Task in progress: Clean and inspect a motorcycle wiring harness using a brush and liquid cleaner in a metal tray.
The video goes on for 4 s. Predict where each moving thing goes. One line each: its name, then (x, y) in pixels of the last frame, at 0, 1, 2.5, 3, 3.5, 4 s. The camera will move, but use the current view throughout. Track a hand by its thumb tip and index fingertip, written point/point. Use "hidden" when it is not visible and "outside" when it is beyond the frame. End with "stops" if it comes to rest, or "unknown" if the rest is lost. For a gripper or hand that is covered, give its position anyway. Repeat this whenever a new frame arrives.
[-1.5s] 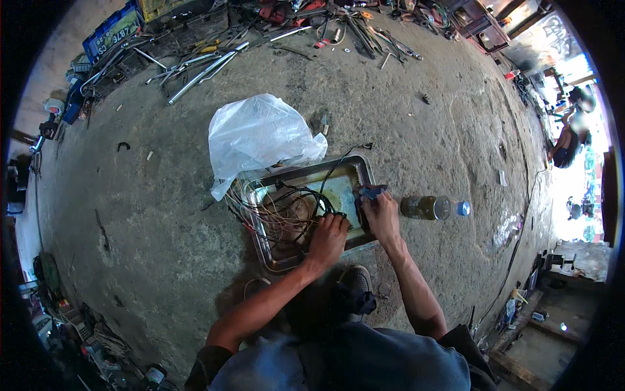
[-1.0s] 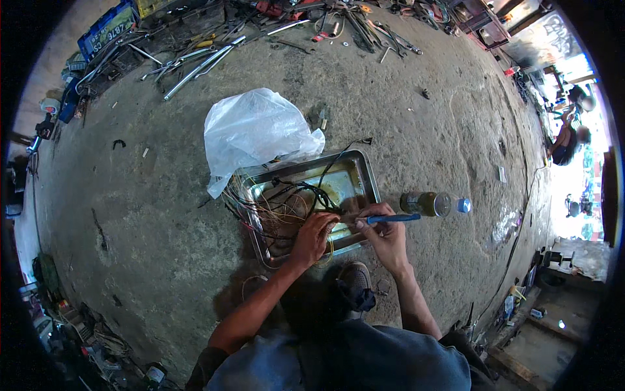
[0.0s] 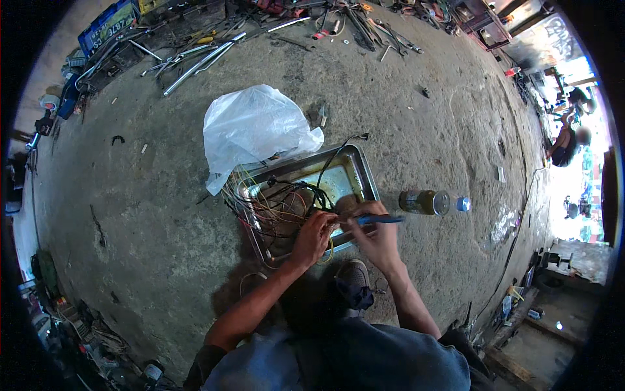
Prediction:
blue-handled paintbrush: (365, 219) (374, 209) (371, 211) (373, 208) (372, 207) (369, 193)
left hand: (335, 225)/(334, 215) (334, 223)/(336, 216) (330, 223)/(330, 209) (333, 219)/(328, 206) (331, 211)/(326, 201) (322, 201)/(323, 197)
right hand: (352, 222)/(358, 214) (360, 212)/(364, 209) (356, 217)/(358, 201) (355, 213)/(359, 199) (355, 211)/(358, 199) (361, 196)/(366, 189)

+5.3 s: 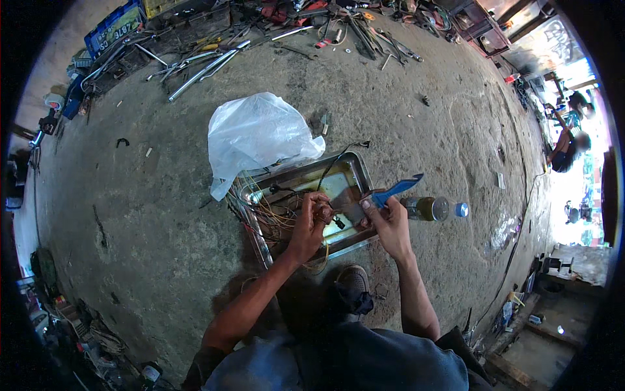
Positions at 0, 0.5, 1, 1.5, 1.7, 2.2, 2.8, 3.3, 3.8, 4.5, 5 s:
blue-handled paintbrush: (378, 198) (383, 198) (384, 198) (394, 199) (384, 209) (356, 198) (335, 230) (366, 214) (365, 211) (356, 215) (365, 216)
left hand: (330, 209)/(327, 200) (331, 210)/(328, 199) (334, 211)/(332, 201) (327, 207)/(327, 193) (306, 196)/(310, 183) (287, 185)/(293, 173) (288, 180)/(296, 169) (307, 189)/(312, 178) (311, 201)/(311, 181) (316, 200)/(314, 185) (308, 196)/(309, 182)
right hand: (364, 205)/(365, 202) (371, 199)/(370, 200) (370, 201)/(370, 199) (382, 198)/(383, 199) (376, 209)/(380, 200) (353, 191)/(347, 173) (337, 234)/(328, 216) (350, 217)/(349, 207) (352, 212)/(354, 201) (345, 218)/(348, 205) (353, 217)/(356, 202)

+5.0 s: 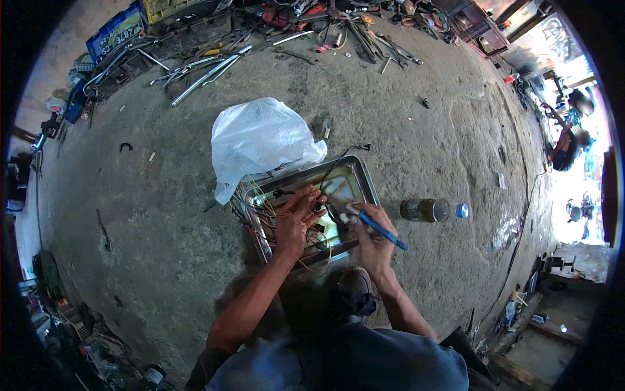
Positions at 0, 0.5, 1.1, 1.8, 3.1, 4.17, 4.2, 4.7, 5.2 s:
blue-handled paintbrush: (365, 219) (341, 218) (357, 219) (352, 222) (350, 218) (349, 222) (352, 219) (344, 228) (347, 218)
right hand: (353, 220)/(356, 206) (335, 220)/(334, 207) (347, 219)/(349, 206) (344, 224)/(347, 210) (344, 221)/(346, 207) (345, 223)/(346, 211) (346, 221)/(348, 210) (338, 227)/(337, 213) (343, 222)/(342, 208)

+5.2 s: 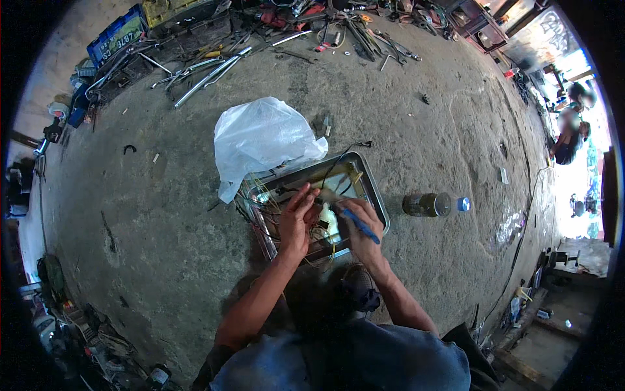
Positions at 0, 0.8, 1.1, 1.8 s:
blue-handled paintbrush: (350, 214) (377, 224) (380, 233) (381, 235)
left hand: (309, 199)/(308, 186) (303, 209)/(302, 200) (305, 209)/(305, 199) (314, 212)/(311, 202)
right hand: (346, 218)/(345, 204) (372, 226)/(374, 213) (388, 242)/(393, 224) (331, 214)/(326, 201)

